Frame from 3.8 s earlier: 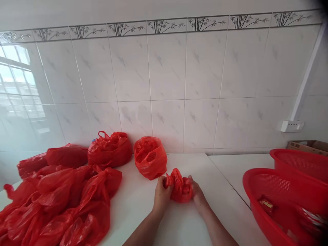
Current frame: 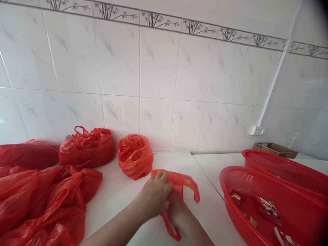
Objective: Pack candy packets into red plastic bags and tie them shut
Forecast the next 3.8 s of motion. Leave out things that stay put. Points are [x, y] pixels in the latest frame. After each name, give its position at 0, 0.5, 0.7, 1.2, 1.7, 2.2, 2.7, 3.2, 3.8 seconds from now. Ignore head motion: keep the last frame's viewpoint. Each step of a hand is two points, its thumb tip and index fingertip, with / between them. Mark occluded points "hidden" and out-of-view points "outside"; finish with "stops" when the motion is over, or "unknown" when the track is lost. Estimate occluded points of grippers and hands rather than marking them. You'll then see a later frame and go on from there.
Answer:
red plastic bag: [174, 188] [168, 181] [159, 190] [163, 202] [171, 203] [173, 204] [172, 208] [169, 206] [171, 205]
left hand: [166, 201]/[169, 197] [167, 193]/[173, 193] [157, 180]/[156, 173] [151, 205]/[156, 199] [150, 205]/[154, 192] [172, 234]/[176, 210] [158, 206]/[160, 191] [152, 201]/[154, 186] [154, 198]/[158, 191]

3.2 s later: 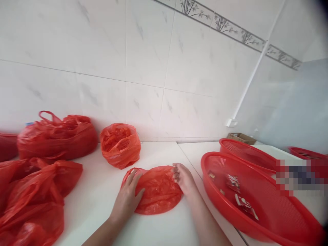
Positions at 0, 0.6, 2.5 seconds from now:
handful of red candy packets: [235, 184] hidden [209, 154]
left hand: [139, 187]/[142, 174] [142, 184]/[145, 177] [132, 174]/[133, 179]

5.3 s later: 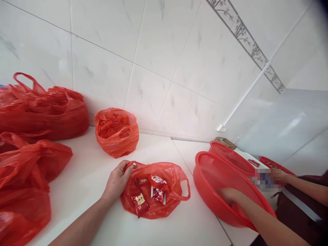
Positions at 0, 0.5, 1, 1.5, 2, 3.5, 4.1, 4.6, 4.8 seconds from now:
red plastic bag: [153, 190] [154, 190] [155, 190] [154, 191] [154, 191] [152, 179] [141, 181] [147, 182] [148, 182]
left hand: [135, 165]/[136, 168] [135, 165]/[135, 168] [135, 165]/[135, 168] [133, 165]/[134, 169] [133, 166]/[134, 169] [130, 130]/[124, 117] [135, 150]/[143, 130] [132, 152]/[147, 139] [131, 151]/[142, 146]

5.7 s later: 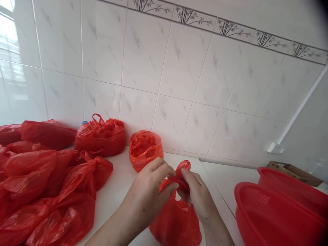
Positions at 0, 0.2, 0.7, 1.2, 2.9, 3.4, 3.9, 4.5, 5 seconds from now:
red plastic bag: [175, 219] [176, 219] [176, 216] [174, 215] [173, 213] [179, 212] [147, 205] [72, 167] [72, 167]
left hand: [173, 183]/[177, 180] [172, 186]/[178, 190] [166, 177]/[166, 184] [165, 179]/[167, 186] outside outside/[198, 203] [143, 195]/[157, 192] [113, 158]/[117, 142] unknown
right hand: [181, 167]/[184, 190] [181, 166]/[179, 186] [183, 183]/[173, 179] [183, 179]/[173, 172] [184, 184]/[179, 182] [187, 179]/[184, 179] [185, 180]/[184, 178] [185, 180]/[183, 179] [184, 180]/[181, 181]

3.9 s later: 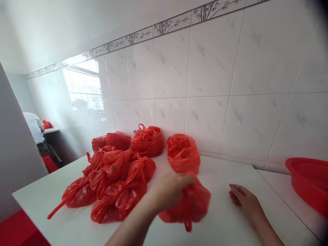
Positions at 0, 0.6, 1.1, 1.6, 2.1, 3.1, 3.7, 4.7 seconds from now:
red plastic bag: [187, 202] [132, 162] stops
red plastic bag: hidden hidden hidden hidden [176, 132] [243, 198] [225, 188] [221, 186]
left hand: [181, 190]/[194, 190] [155, 156]/[156, 144] unknown
right hand: [231, 188]/[230, 186] [231, 188]/[228, 186] [230, 187]/[225, 188] [230, 186]/[226, 188] [230, 186]/[225, 187] [248, 205]/[251, 207] [266, 207]/[268, 215] [281, 214]/[288, 218]

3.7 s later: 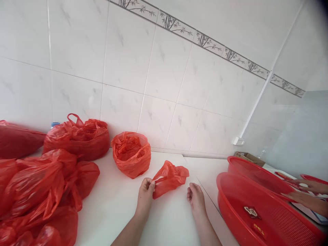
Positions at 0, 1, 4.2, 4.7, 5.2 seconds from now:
red plastic bag: [169, 178] [166, 177] [162, 196] [164, 202] [165, 212]
left hand: [155, 180]/[154, 186] [139, 172]/[137, 178] [148, 185]/[151, 180] [159, 197]/[156, 193] unknown
right hand: [189, 183]/[190, 187] [195, 184]/[197, 185] [177, 210]/[178, 213] [179, 217]/[173, 205] [170, 195]/[168, 188]

